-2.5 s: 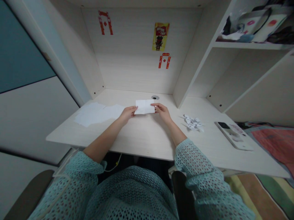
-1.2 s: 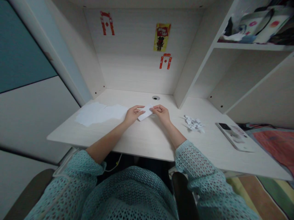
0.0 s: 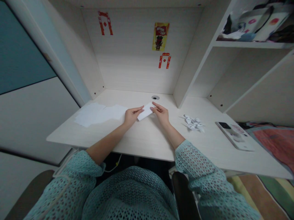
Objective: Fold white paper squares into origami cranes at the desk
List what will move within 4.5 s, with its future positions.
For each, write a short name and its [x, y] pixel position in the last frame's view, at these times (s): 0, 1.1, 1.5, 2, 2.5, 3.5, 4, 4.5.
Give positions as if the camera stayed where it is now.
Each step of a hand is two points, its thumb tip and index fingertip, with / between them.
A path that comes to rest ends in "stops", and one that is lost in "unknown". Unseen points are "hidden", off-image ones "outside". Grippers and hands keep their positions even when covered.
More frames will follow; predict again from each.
white origami paper square: [146, 111] [145, 111] [148, 107] [148, 106] [147, 106] stops
right hand: [152, 108]/[152, 103] [145, 114]/[147, 117] [148, 110]/[148, 116] [147, 109]/[148, 114] [147, 109]/[148, 114] [148, 109]/[146, 113] [150, 106]/[144, 111] [148, 109]/[147, 112]

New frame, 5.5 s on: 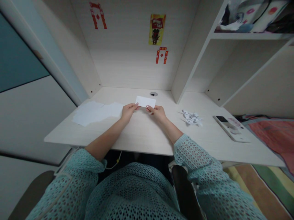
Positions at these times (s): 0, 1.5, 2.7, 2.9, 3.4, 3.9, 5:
white origami paper square: [146, 102] [147, 108] [145, 110] [144, 109] [146, 108] [146, 107] [142, 104]
right hand: [147, 106]/[147, 110] [150, 106]/[151, 108] [145, 109]/[146, 111] [147, 106]/[148, 109] [153, 103]/[153, 106] [153, 103]/[153, 107] [152, 106]/[150, 103]

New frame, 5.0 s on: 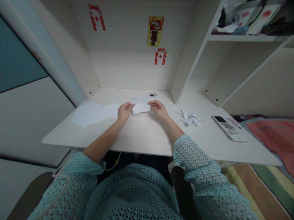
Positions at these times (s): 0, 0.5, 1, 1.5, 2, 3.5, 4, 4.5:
white origami paper square: [141, 105] [146, 108] [147, 108] [144, 107] [142, 104] [145, 107] [145, 108] [144, 110]
left hand: [134, 105]/[135, 107] [136, 108]/[139, 103] [140, 109]/[141, 107] [140, 109]/[140, 107] [137, 105]/[136, 105] [142, 109]/[141, 103] stops
right hand: [151, 106]/[149, 104] [152, 104]/[153, 103] [153, 104]/[152, 102] [152, 103]/[151, 102] [147, 107]/[148, 110] [143, 110]/[146, 112] [142, 112]/[144, 113] [149, 103]/[150, 110]

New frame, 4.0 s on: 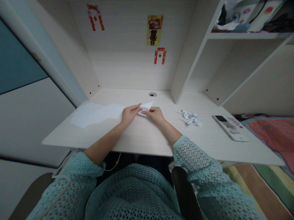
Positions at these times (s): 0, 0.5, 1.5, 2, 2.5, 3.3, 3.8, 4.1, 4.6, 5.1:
left hand: [142, 109]/[141, 104] [141, 109]/[141, 105] [143, 110]/[143, 108] [143, 110]/[143, 109] [139, 105]/[139, 104] [140, 106]/[140, 109] [145, 113]/[145, 113] [145, 112]/[142, 114] stops
right hand: [142, 112]/[144, 113] [149, 103]/[150, 110] [145, 107]/[143, 107] [143, 109]/[143, 108] [143, 112]/[143, 111] [146, 106]/[146, 107] [145, 108]/[146, 107] [145, 108]/[145, 107] [145, 108]/[146, 110] [146, 107]/[147, 112]

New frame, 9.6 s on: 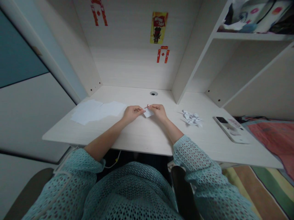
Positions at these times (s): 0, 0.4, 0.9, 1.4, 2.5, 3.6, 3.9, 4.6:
white origami paper square: [148, 112] [147, 107] [144, 107] [144, 106] [144, 112] [141, 106] [142, 107] [143, 110]
left hand: [145, 111]/[145, 112] [144, 108]/[143, 109] [147, 113]/[145, 114] [146, 112]/[144, 115] [141, 110]/[140, 112] [141, 105]/[141, 108] [141, 106]/[141, 108] [144, 110]/[144, 112]
right hand: [147, 106]/[146, 109] [146, 107]/[147, 109] [145, 108]/[146, 109] [146, 108]/[147, 113] [146, 110]/[145, 105] [143, 112]/[143, 106] [144, 111]/[144, 107] [144, 110]/[145, 111]

